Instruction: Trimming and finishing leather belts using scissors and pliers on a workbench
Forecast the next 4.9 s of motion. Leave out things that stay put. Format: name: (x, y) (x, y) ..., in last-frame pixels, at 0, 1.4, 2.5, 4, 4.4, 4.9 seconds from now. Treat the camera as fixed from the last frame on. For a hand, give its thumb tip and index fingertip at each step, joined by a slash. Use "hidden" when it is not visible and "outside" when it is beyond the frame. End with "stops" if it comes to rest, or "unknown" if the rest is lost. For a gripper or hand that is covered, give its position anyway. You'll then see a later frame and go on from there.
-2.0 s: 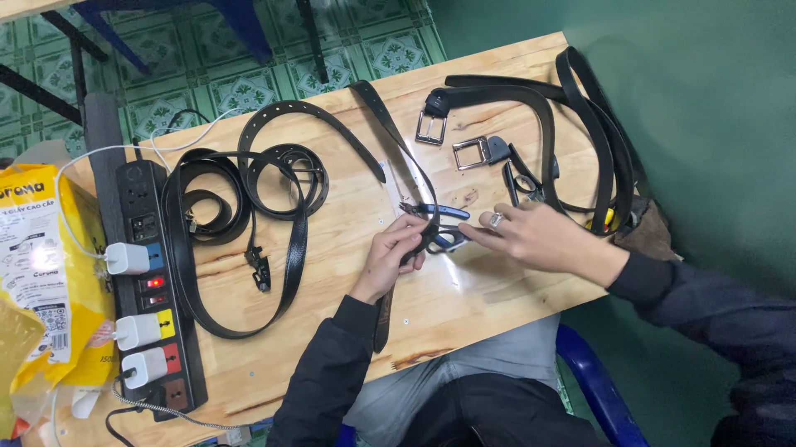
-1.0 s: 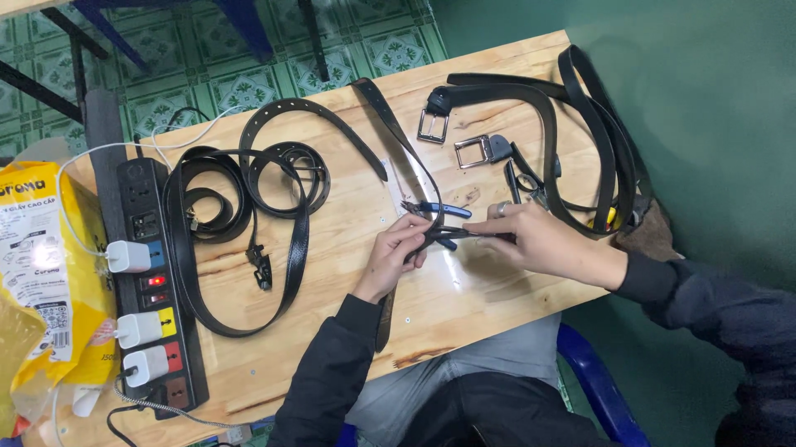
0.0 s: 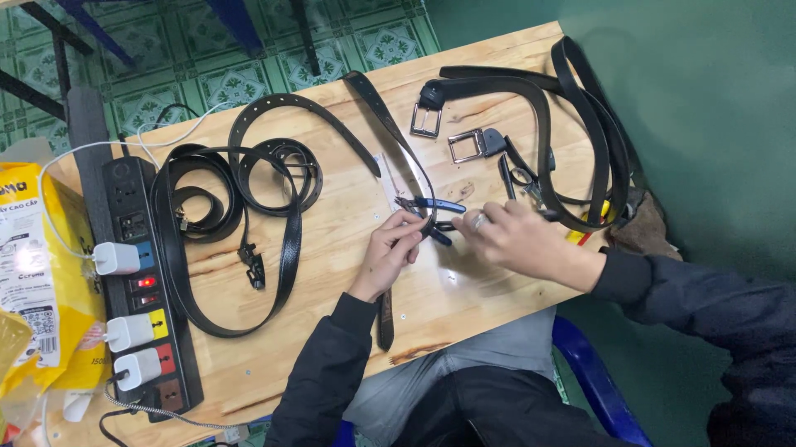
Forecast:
black leather belt with printed lettering: (434, 209) (432, 209) (420, 199) (384, 185) stops
black-handled scissors: (453, 225) (455, 225) (439, 215) (466, 185) (477, 155) (464, 153)
left hand: (417, 231)/(430, 214) (416, 230)/(427, 212) (404, 223)/(414, 203) (385, 199)/(384, 189) stops
right hand: (476, 224)/(470, 224) (469, 226)/(461, 227) (464, 224)/(447, 217) (464, 183)/(462, 169) (480, 148)/(472, 162) (450, 161)/(451, 135)

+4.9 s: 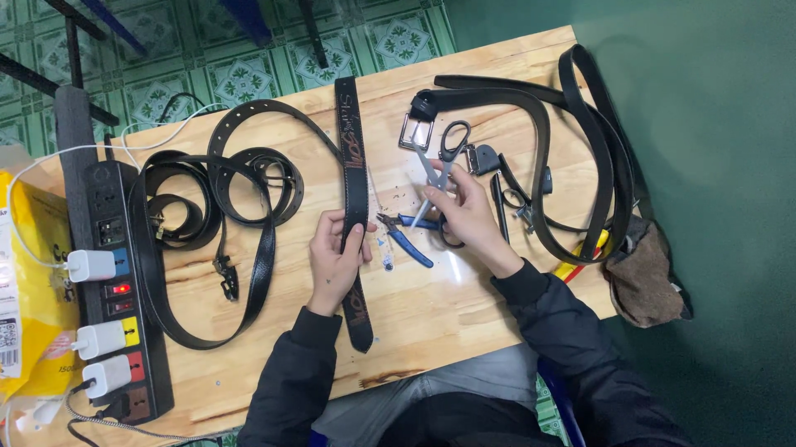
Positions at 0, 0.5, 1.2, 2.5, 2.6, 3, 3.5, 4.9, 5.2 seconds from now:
black-handled scissors: (442, 181) (439, 176) (419, 197) (417, 206) (413, 211) (411, 225) stops
right hand: (426, 190)/(429, 161) (429, 186)/(432, 175) (414, 202)/(421, 207) (419, 213)/(426, 218) (417, 215)/(422, 220) (417, 214)/(407, 217) (407, 224)/(398, 222) stops

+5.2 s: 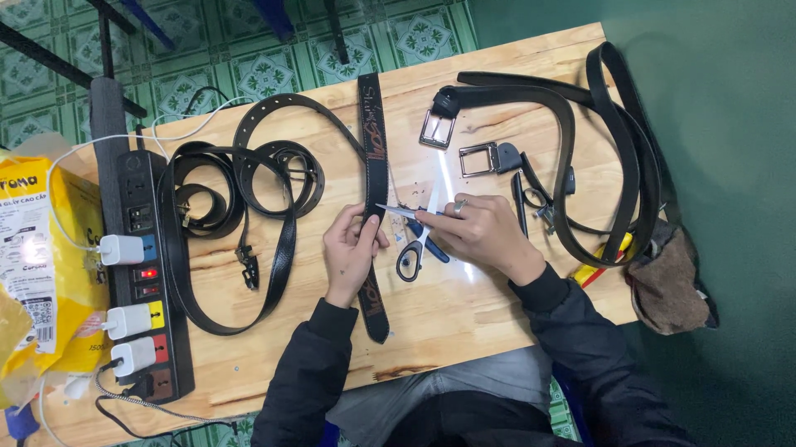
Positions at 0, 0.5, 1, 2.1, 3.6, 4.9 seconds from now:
black leather belt with printed lettering: (376, 201) (374, 201) (375, 202) (376, 209) (378, 223) (379, 219)
black-handled scissors: (427, 223) (427, 222) (426, 223) (416, 229) (410, 232) (408, 229)
left hand: (373, 217)/(375, 199) (373, 216)/(375, 199) (373, 216)/(374, 201) (372, 223)/(378, 211) (376, 238)/(383, 220) (374, 234)/(383, 215)

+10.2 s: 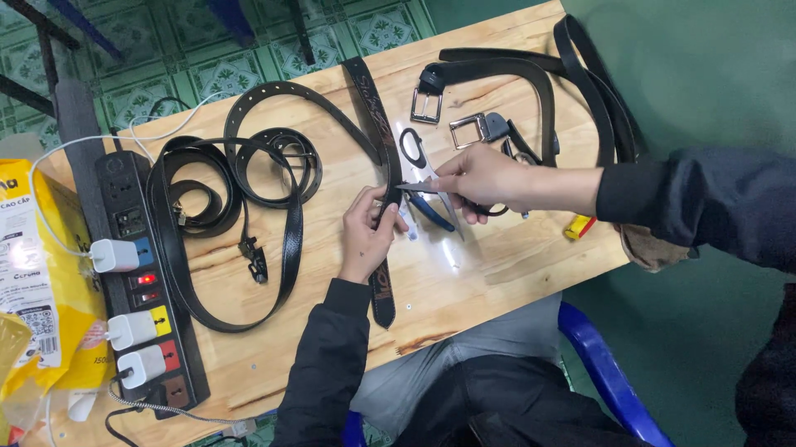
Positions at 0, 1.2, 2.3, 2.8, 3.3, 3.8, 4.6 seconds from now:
right hand: (436, 187)/(436, 199) (447, 170)/(451, 172) (427, 187)/(419, 186) (425, 195)/(419, 189) (442, 181)/(435, 180) (428, 199)/(417, 192) (425, 189)/(418, 195)

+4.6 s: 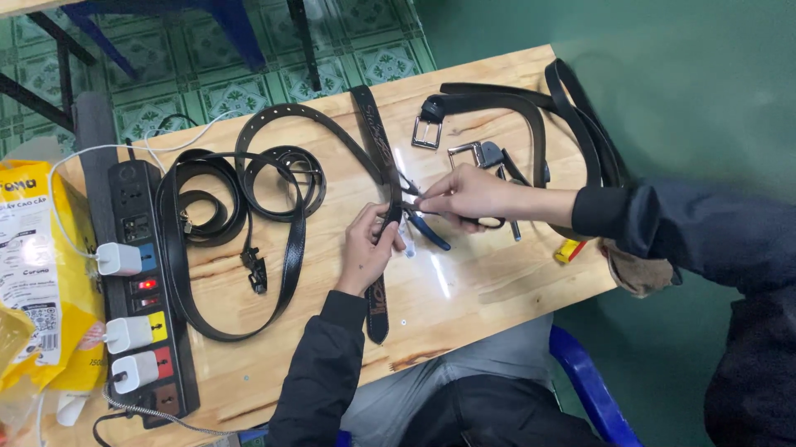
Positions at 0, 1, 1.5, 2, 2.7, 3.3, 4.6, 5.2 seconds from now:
right hand: (425, 207)/(418, 213) (424, 214)/(414, 206) (442, 200)/(423, 200) (418, 218)/(411, 209) (442, 200)/(441, 197) (437, 204)/(434, 202) (438, 201)/(418, 195) (433, 205)/(419, 198)

